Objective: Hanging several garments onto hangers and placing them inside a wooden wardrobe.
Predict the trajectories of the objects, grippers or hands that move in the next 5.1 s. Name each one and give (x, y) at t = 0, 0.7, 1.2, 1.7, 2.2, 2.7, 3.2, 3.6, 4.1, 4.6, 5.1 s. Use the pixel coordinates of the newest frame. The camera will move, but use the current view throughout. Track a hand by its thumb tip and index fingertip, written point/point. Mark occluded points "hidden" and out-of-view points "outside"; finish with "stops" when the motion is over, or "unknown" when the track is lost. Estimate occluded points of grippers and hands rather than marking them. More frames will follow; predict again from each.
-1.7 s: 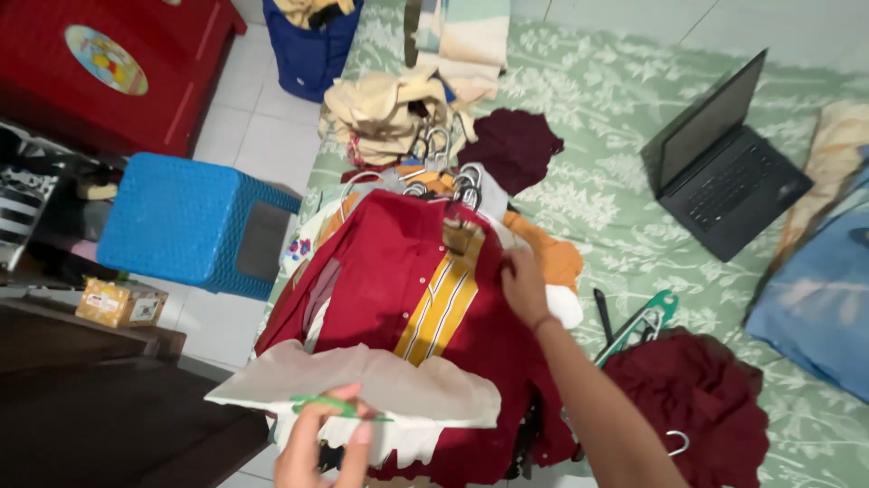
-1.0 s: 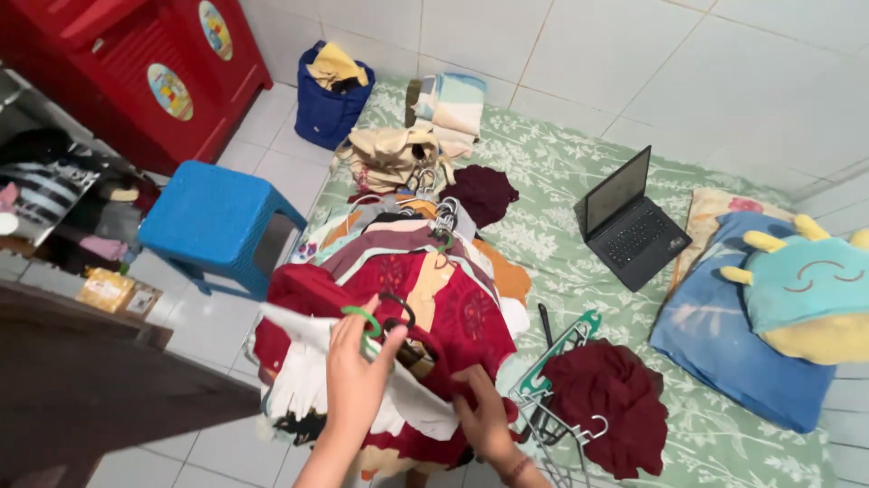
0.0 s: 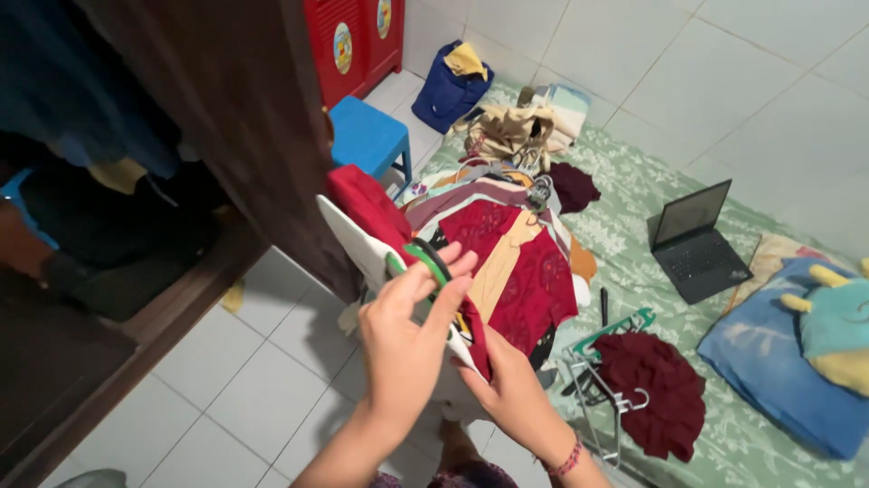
white shirt on green hanger: (369, 258) (171, 391) (76, 232) (21, 150) outside outside outside outside outside outside outside
maroon shirt over yellow top on black hanger: (380, 217) (109, 282) outside outside outside outside outside outside outside outside outside
left hand: (463, 280)/(455, 252) (37, 238)/(37, 210) outside outside outside outside outside outside outside outside outside
right hand: (460, 367)/(467, 317) (186, 355)/(165, 311) (37, 185)/(20, 157) outside outside outside outside outside outside outside outside

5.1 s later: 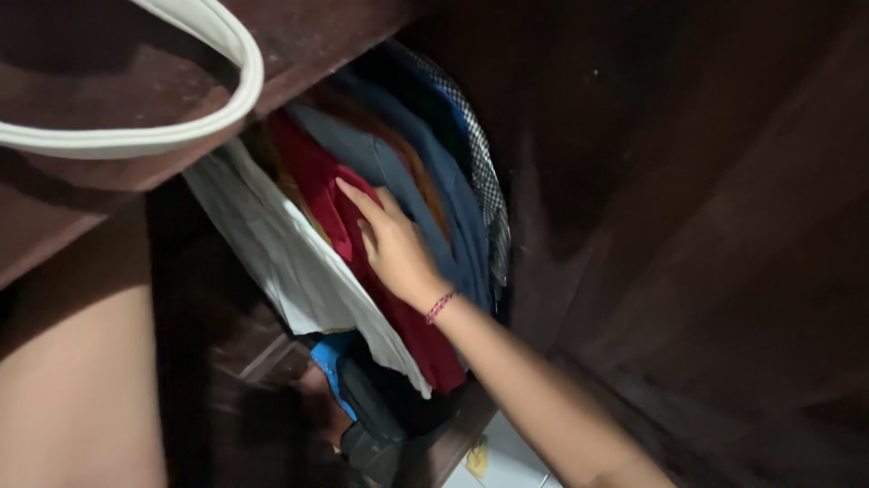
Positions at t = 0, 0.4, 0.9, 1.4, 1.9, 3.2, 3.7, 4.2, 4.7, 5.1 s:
white shirt on green hanger: (292, 251) (298, 237) (312, 277) (247, 237) (309, 262) (510, 470) stops
maroon shirt over yellow top on black hanger: (356, 237) (397, 286) (346, 224) (359, 266) (380, 331) (509, 419) stops
left hand: (257, 273)/(222, 243) (275, 129)/(232, 84) (258, 146)/(205, 105) (320, 255)/(273, 235) (319, 299)/(329, 276) (418, 228)/(405, 199) outside outside outside outside
right hand: (362, 226)/(340, 178) (359, 224)/(337, 175) (372, 282)/(344, 223) (429, 360)/(395, 304) (401, 343)/(395, 303) outside outside outside outside outside

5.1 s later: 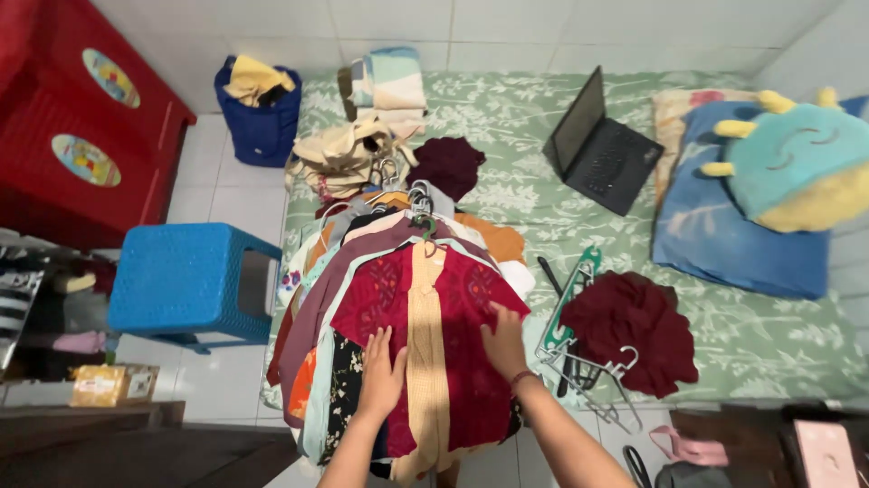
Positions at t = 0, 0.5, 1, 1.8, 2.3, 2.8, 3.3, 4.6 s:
red blouse over cream shirt on pink hanger: (428, 346) (428, 346) (427, 343) (455, 406) (428, 486) outside outside outside
left hand: (406, 349)/(388, 325) (406, 312)/(389, 297) (395, 337)/(382, 319) (410, 391)/(402, 376) outside outside outside unknown
right hand: (483, 328)/(492, 303) (481, 279)/(485, 257) (458, 263)/(462, 245) (514, 390)/(517, 381) outside outside outside unknown

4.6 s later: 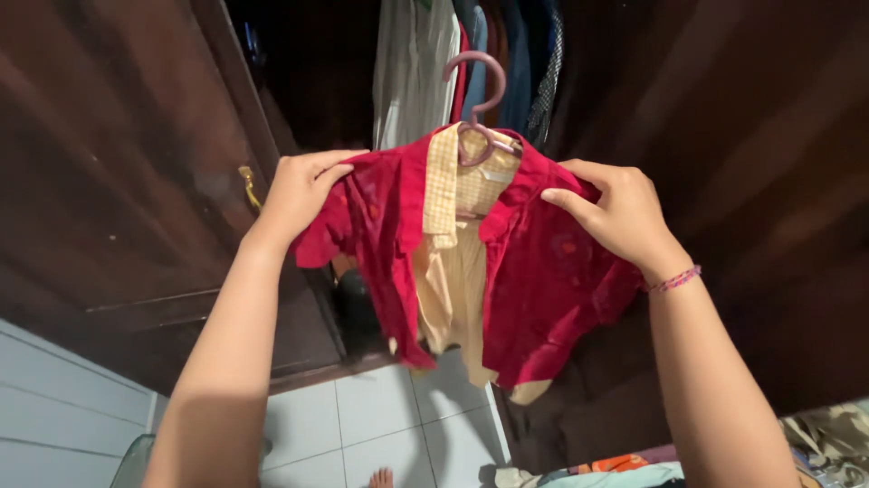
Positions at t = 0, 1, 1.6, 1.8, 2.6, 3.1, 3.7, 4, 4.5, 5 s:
white shirt on green hanger: (414, 75) (414, 75) (414, 75) (414, 75) (414, 75) (415, 37) (418, 36) (421, 38) (415, 70) (412, 95)
red blouse over cream shirt on pink hanger: (462, 251) (360, 45) (364, 24) (370, 20) (384, 20) (391, 66) (396, 54) (398, 48) (384, 70) (382, 58)
left hand: (350, 167)/(360, 149) (366, 64)/(356, 32) (383, 69)/(370, 57) (383, 63)/(382, 56) (415, 16)/(416, 2) (410, 10)/outside (414, 2)/outside (411, 1)/outside (393, 24)/(392, 9) (402, 38)/(396, 7)
right hand: (545, 195)/(548, 174) (421, 20)/(429, 10) (412, 41)/(423, 5) (426, 50)/(433, 10) (421, 97)/(431, 60) (457, 66)/(456, 51) (433, 72)/(439, 59) (428, 58)/(429, 47) (426, 24)/(431, 12) (414, 20)/(416, 4)

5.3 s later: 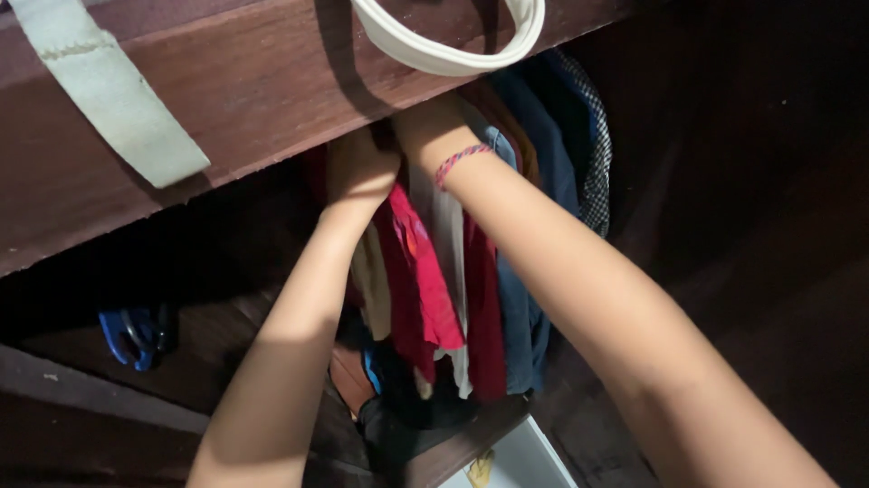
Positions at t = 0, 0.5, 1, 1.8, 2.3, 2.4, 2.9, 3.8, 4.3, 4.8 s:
white shirt on green hanger: (445, 251) (456, 267) (448, 219) stops
red blouse over cream shirt on pink hanger: (407, 278) (415, 274) (396, 229) (448, 250) stops
left hand: (391, 139)/(374, 98) (405, 147)/(390, 93) (444, 279)/(418, 248) (567, 453)/(570, 444) outside outside outside outside outside outside
right hand: (396, 102)/(391, 80) (408, 120)/(408, 83) (460, 285)/(455, 238) (652, 457)/(639, 421) outside outside outside outside outside outside

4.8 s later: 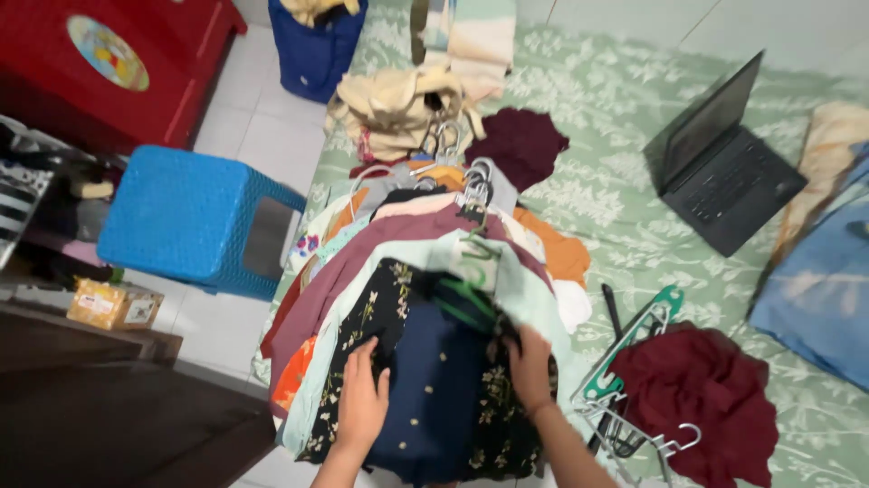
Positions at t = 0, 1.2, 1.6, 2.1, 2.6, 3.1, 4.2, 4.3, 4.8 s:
black floral shirt over navy top on green hanger: (432, 373) outside outside outside hidden hidden hidden outside outside
left hand: (386, 367)/(371, 337) outside unknown
right hand: (508, 338)/(515, 331) outside unknown

